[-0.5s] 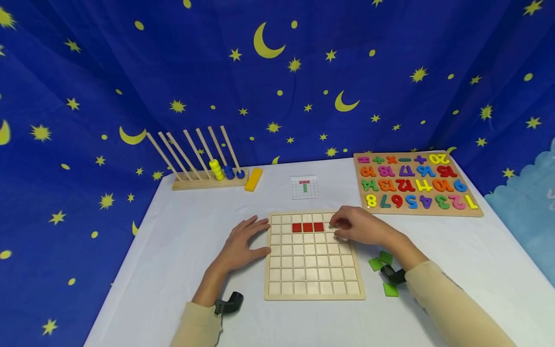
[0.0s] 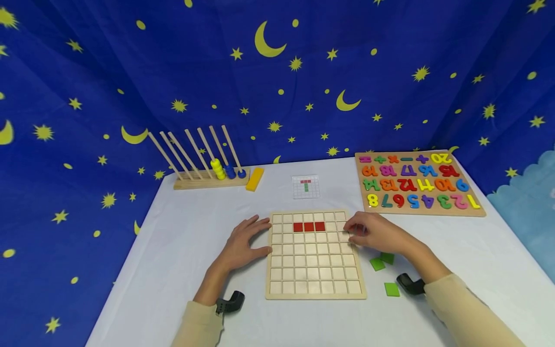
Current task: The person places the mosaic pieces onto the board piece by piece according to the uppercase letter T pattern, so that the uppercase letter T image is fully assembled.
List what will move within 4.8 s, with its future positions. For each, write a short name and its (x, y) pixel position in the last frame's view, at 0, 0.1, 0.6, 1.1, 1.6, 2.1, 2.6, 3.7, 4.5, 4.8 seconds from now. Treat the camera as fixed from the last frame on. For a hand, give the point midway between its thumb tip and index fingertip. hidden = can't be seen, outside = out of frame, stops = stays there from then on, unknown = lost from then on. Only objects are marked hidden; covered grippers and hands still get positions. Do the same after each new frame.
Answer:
green square mosaic tile: (387, 257) (387, 257) (387, 257) (387, 257) (387, 257) (387, 257) (389, 257) (382, 250) (370, 243) (364, 241)
right hand: (345, 237) (347, 238) (358, 243) (370, 248) (382, 254) (386, 260) (389, 259) (381, 251) (367, 246) (361, 243)

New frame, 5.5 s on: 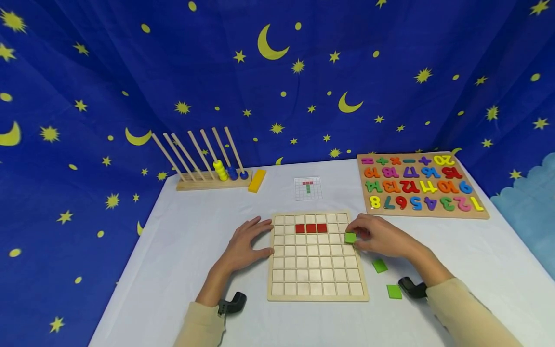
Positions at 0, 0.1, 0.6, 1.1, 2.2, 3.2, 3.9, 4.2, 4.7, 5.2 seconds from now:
green square mosaic tile: (350, 238) (347, 238) (334, 236) (323, 236) (312, 238) stops
right hand: (347, 241) (344, 240) (332, 238) (321, 237) (309, 240) (317, 239) (338, 245) (352, 248) (369, 252) (375, 267)

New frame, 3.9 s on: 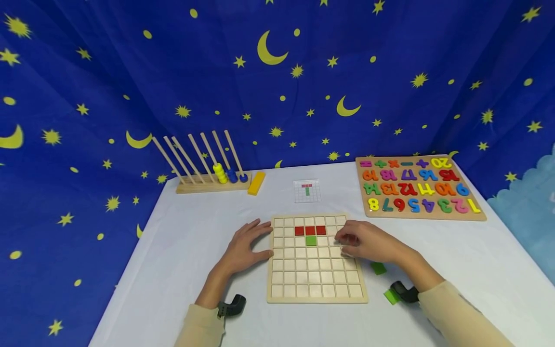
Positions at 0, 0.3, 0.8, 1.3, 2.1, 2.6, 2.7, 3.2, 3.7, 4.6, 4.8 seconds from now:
green square mosaic tile: (378, 268) (378, 268) (378, 268) (378, 267) (377, 264) (371, 260) (369, 259) (360, 253) (346, 251) (326, 249) (322, 248)
right hand: (337, 247) (351, 249) (367, 254) (374, 268) (372, 267) (367, 263) (366, 261) (354, 255) (341, 253) (321, 250) (317, 249)

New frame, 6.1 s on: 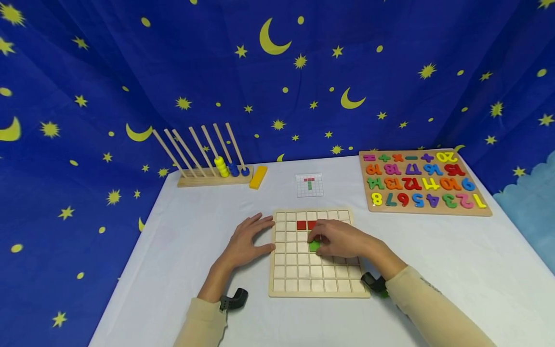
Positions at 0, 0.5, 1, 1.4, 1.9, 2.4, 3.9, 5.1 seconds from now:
green square mosaic tile: (391, 295) (391, 295) (391, 295) (391, 295) (391, 295) (391, 295) (376, 279) (345, 263)
right hand: (311, 249) (318, 244) (336, 250) (358, 257) (375, 270) (384, 290) (371, 279) (341, 263)

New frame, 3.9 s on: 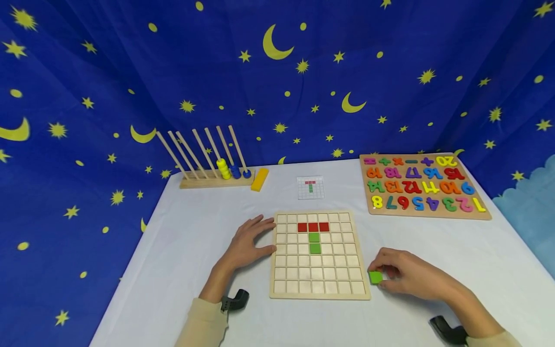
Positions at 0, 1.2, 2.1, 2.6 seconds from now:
green square mosaic tile: (376, 277) (347, 262) (325, 259) (318, 260)
right hand: (371, 280) (342, 265) (321, 262) (314, 263)

